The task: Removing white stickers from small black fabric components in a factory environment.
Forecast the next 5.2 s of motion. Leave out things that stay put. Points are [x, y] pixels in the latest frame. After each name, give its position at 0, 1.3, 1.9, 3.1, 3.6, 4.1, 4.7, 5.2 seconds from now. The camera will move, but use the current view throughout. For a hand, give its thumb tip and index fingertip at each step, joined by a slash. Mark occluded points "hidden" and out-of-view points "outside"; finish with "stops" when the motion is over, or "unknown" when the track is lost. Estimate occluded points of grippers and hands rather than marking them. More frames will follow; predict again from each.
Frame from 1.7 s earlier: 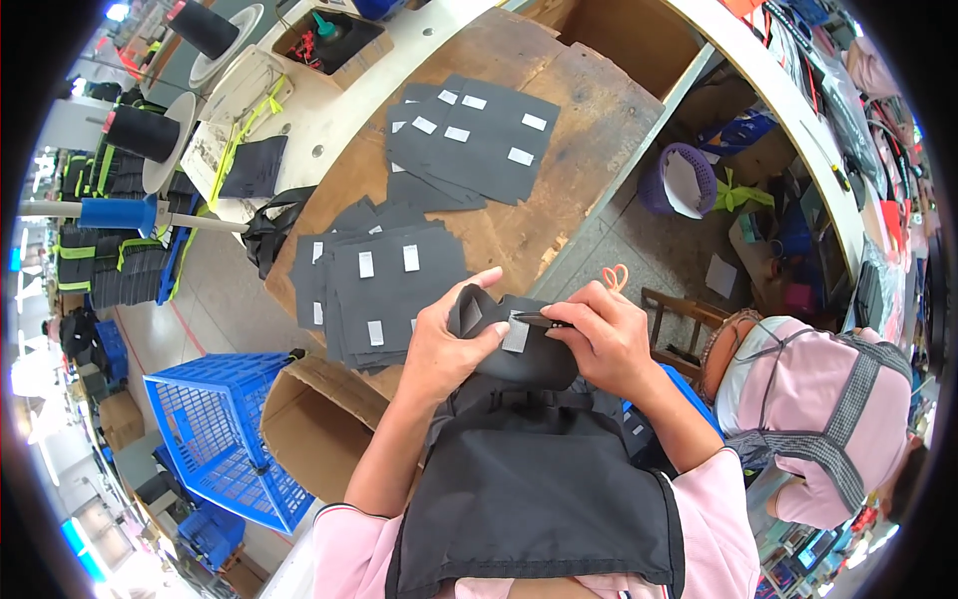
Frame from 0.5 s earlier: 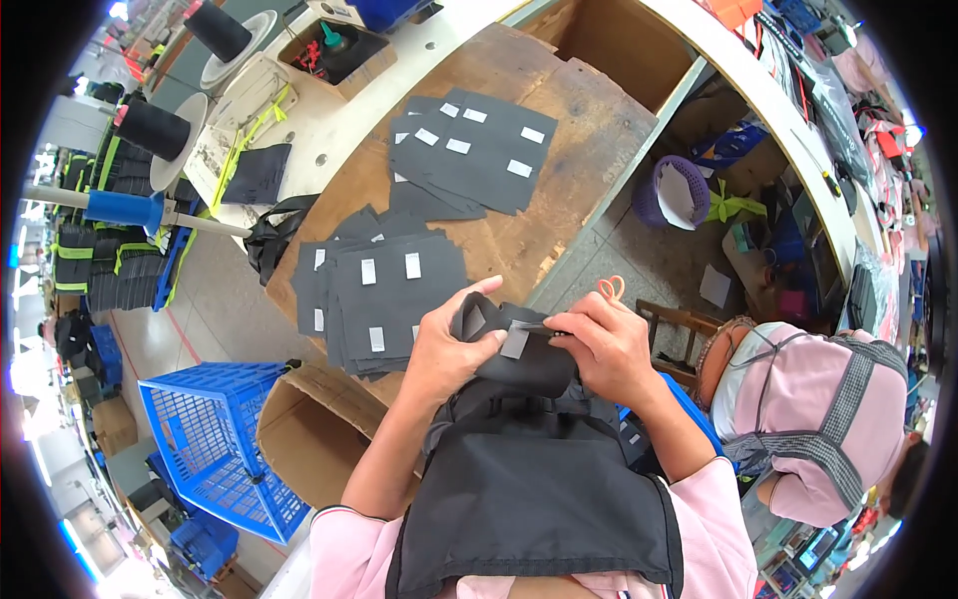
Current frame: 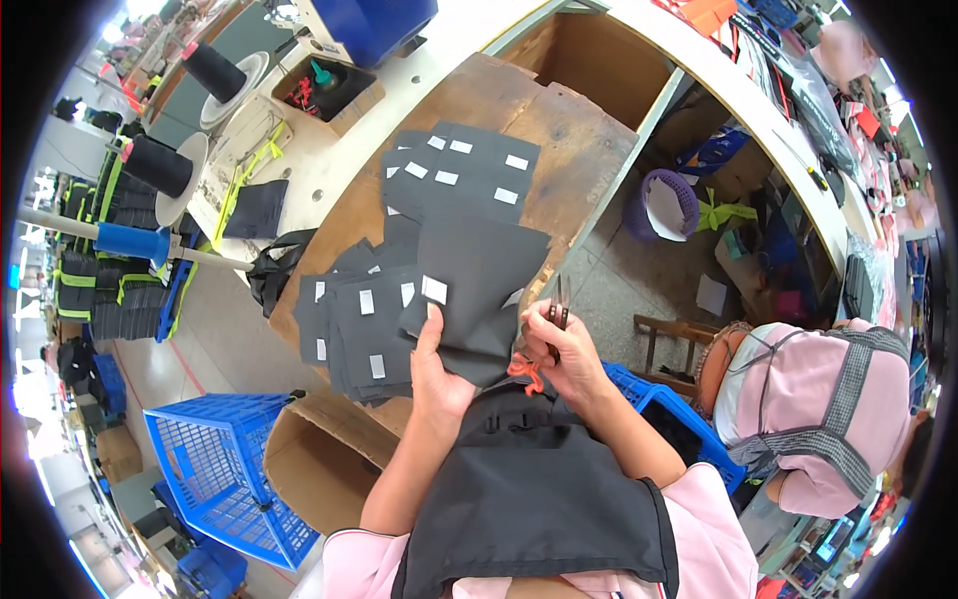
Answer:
thread snips with orange cord: [558, 311] [510, 336] [516, 338] [516, 339] [512, 329] [541, 172] [535, 224] [517, 296]
black fabric piece with white patches: [472, 297] [484, 377] [485, 377] [501, 380] [491, 372] [393, 338] stops
black fabric piece with white patches: [479, 174] [479, 174] [479, 174] [479, 174] [479, 174] [481, 176] [496, 224] [441, 358]
left hand: [434, 309]/[448, 292] [498, 352]/[485, 329] [498, 352]/[488, 330] [492, 345]/[488, 337] [478, 337]/[469, 324] [401, 328]/[351, 285] [512, 249]/[466, 163] [462, 312]/[453, 294]
right hand: [534, 318]/[522, 300] [519, 344]/[514, 323] [521, 346]/[521, 324] [529, 349]/[526, 324] [520, 334]/[514, 317] [529, 168]/[552, 150] [537, 230]/[527, 217] [502, 304]/[505, 275]

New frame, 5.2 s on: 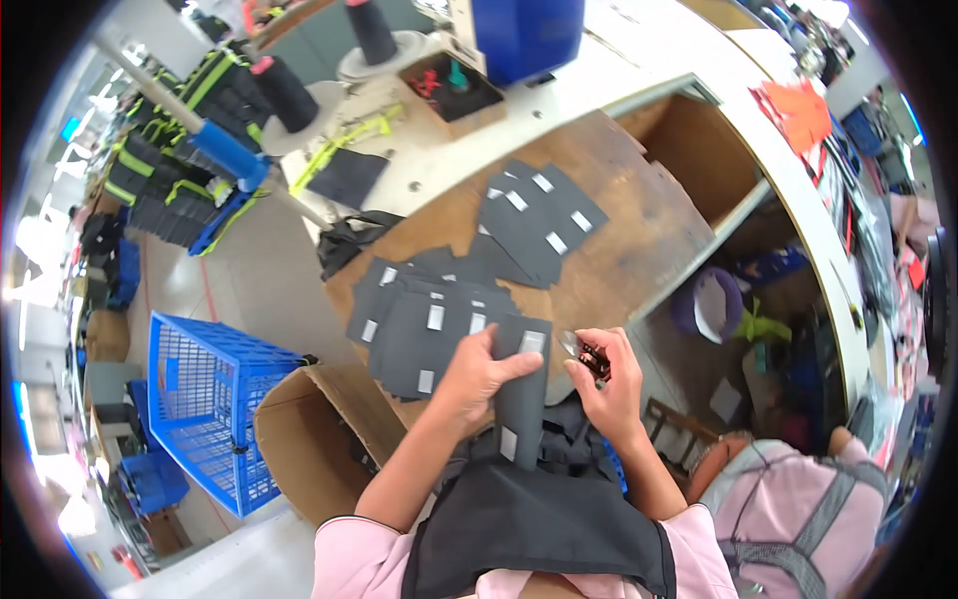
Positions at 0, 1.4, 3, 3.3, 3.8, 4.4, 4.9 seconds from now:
thread snips with orange cord: [588, 356] [589, 380] [596, 396] [579, 391] [579, 392] [594, 376] [609, 404]
black fabric piece with white patches: [521, 389] [550, 406] [561, 411] [563, 413] [563, 413] [564, 410] [523, 350]
left hand: [541, 355]/[534, 335] [530, 372]/[529, 373] [541, 364]/[543, 380] [542, 367]/[544, 382] [543, 369]/[544, 382] [548, 392]/[539, 382] [506, 357]/[491, 360]
right hand: [573, 359]/[585, 335] [580, 382]/[591, 361] [593, 407]/[597, 389] [587, 403]/[591, 387] [587, 404]/[590, 387] [586, 387]/[596, 364] [581, 396]/[586, 384]

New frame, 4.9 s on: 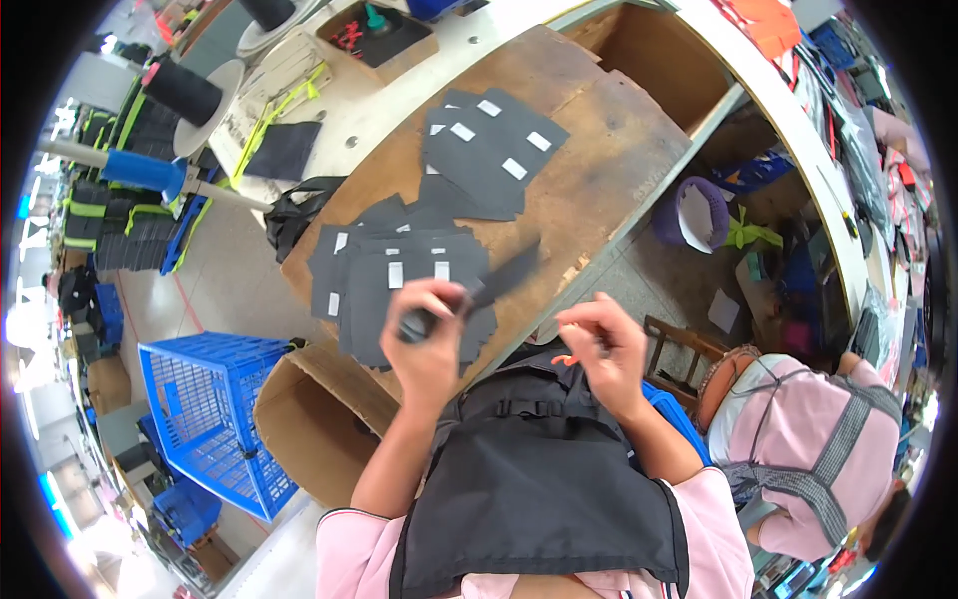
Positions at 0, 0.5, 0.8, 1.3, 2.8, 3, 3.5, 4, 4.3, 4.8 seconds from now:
thread snips with orange cord: [596, 338] [543, 307] [563, 285] [576, 306] [570, 338] [569, 337] [570, 337] [604, 331] [535, 321] [536, 317]
black fabric piece with white patches: [476, 294] [445, 281] [496, 289] [510, 351] [516, 358] [517, 359] [516, 359] [509, 359] [508, 367] [511, 367]
left hand: [465, 303]/[447, 311] [402, 279]/[392, 266] [420, 311]/[322, 281] [501, 311]/[503, 298] [487, 310]/[489, 296] [484, 313]/[491, 298] [477, 313]/[489, 297] [496, 311]/[491, 301] [505, 319]/[493, 303] [510, 321]/[498, 306]
right hand: [561, 333]/[564, 318] [523, 309]/[522, 306] [536, 288]/[543, 286] [559, 309]/[568, 282] [563, 348]/[573, 323] [560, 347]/[572, 323] [562, 347]/[575, 323] [578, 330]/[588, 312] [532, 332]/[536, 308] [533, 325]/[535, 301]

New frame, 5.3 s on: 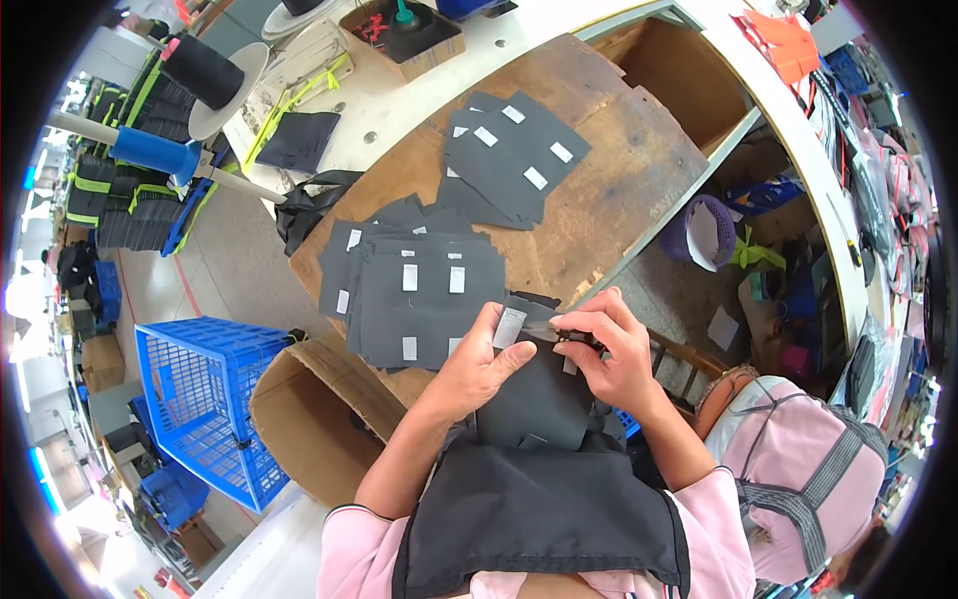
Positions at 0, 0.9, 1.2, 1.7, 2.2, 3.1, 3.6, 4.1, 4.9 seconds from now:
thread snips with orange cord: [567, 335] [573, 172] [575, 168] [578, 157] [609, 281] [565, 331] [573, 338] [555, 337] [573, 348]
black fabric piece with white patches: [536, 382] [405, 321] stops
black fabric piece with white patches: [522, 145] [519, 146] [523, 139] [515, 157] [528, 343] [500, 370] [494, 371] stops
left hand: [533, 340]/[520, 324] [436, 293]/[390, 259] [453, 248]/[415, 197] [492, 223]/[431, 160] [543, 309]/[540, 296] [519, 338]/[513, 319] [515, 340]/[512, 327] [519, 347]/[513, 328] [519, 355]/[518, 338]
right hand: [561, 346]/[560, 324] [549, 177]/[582, 157] [555, 171]/[586, 157] [564, 157]/[567, 150] [597, 280]/[599, 264] [558, 336]/[568, 315] [566, 342]/[571, 326] [557, 340]/[564, 324] [567, 355]/[572, 338]

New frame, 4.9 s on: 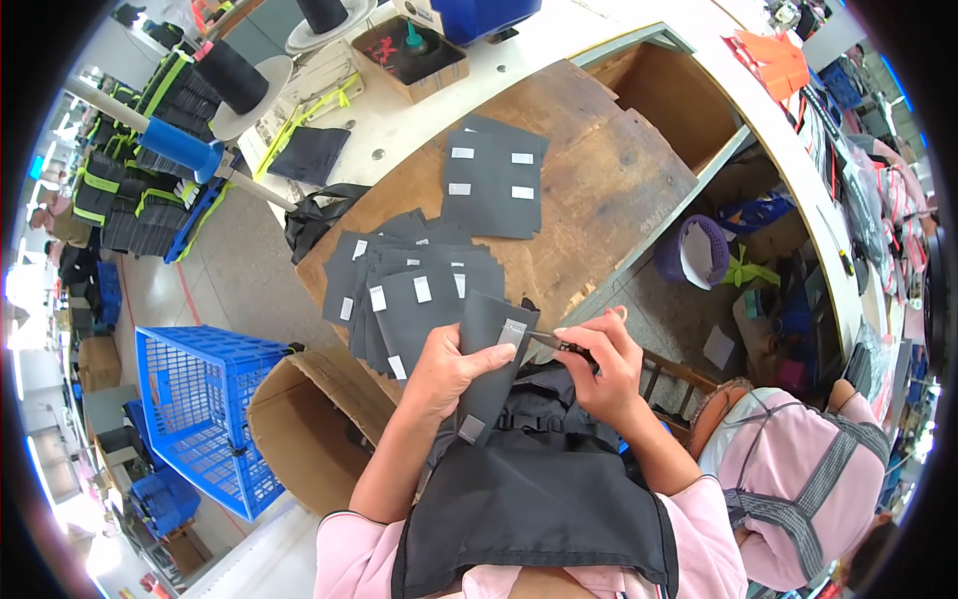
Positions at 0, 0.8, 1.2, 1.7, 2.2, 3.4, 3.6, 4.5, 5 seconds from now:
thread snips with orange cord: [563, 344] [553, 318] [540, 343] [518, 335] [539, 327] [524, 264] [503, 287] [539, 336] [531, 338]
black fabric piece with white patches: [491, 367] [520, 371] [498, 364] [495, 370] [500, 362] [440, 278] [469, 329] [470, 367] [476, 372]
left hand: [513, 350]/[512, 336] [495, 337]/[505, 321] [498, 344]/[490, 325] [495, 342]/[484, 324] [497, 344]/[473, 322] [382, 327]/[287, 311] [465, 334]/[407, 252] [480, 336]/[478, 324] [488, 342]/[488, 329]
right hand: [558, 352]/[562, 334] [530, 336]/[537, 328] [540, 350]/[543, 326] [527, 339]/[525, 322] [531, 330]/[530, 314] [517, 272]/[513, 254] [479, 304]/[478, 295] [530, 342]/[532, 323] [532, 343]/[534, 325]

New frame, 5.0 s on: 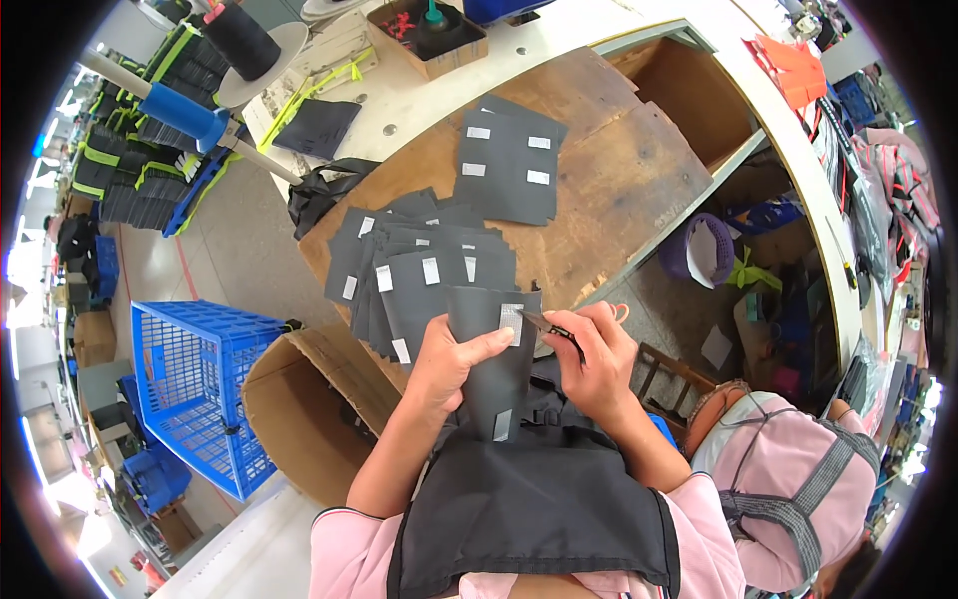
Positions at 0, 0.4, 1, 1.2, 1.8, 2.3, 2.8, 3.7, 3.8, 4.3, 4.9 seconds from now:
thread snips with orange cord: [552, 328] [557, 329] [551, 326] [599, 330] [574, 298] [562, 325] [557, 324] [554, 326] [551, 326] [558, 332] [561, 336]
black fabric piece with white patches: [494, 361] [491, 364] [493, 364] [518, 355] [522, 340] [524, 370] [508, 360] [507, 364] [510, 365] [513, 369] [514, 373]
left hand: [509, 330]/[507, 316] [510, 334]/[508, 323] [517, 335]/[507, 322] [539, 337]/[538, 323] [538, 324]/[536, 306] [529, 330]/[526, 309] [497, 321]/[499, 303] [497, 326]/[500, 309] [503, 327]/[502, 306] [508, 332]/[500, 305] [512, 338]/[499, 311]
right hand: [552, 334]/[557, 315] [558, 334]/[563, 314] [553, 332]/[555, 314] [582, 333]/[589, 313] [551, 301]/[563, 298] [541, 314]/[549, 313] [549, 330]/[556, 306] [548, 334]/[552, 313] [546, 333]/[553, 312] [558, 337]/[564, 319] [555, 342]/[560, 324]

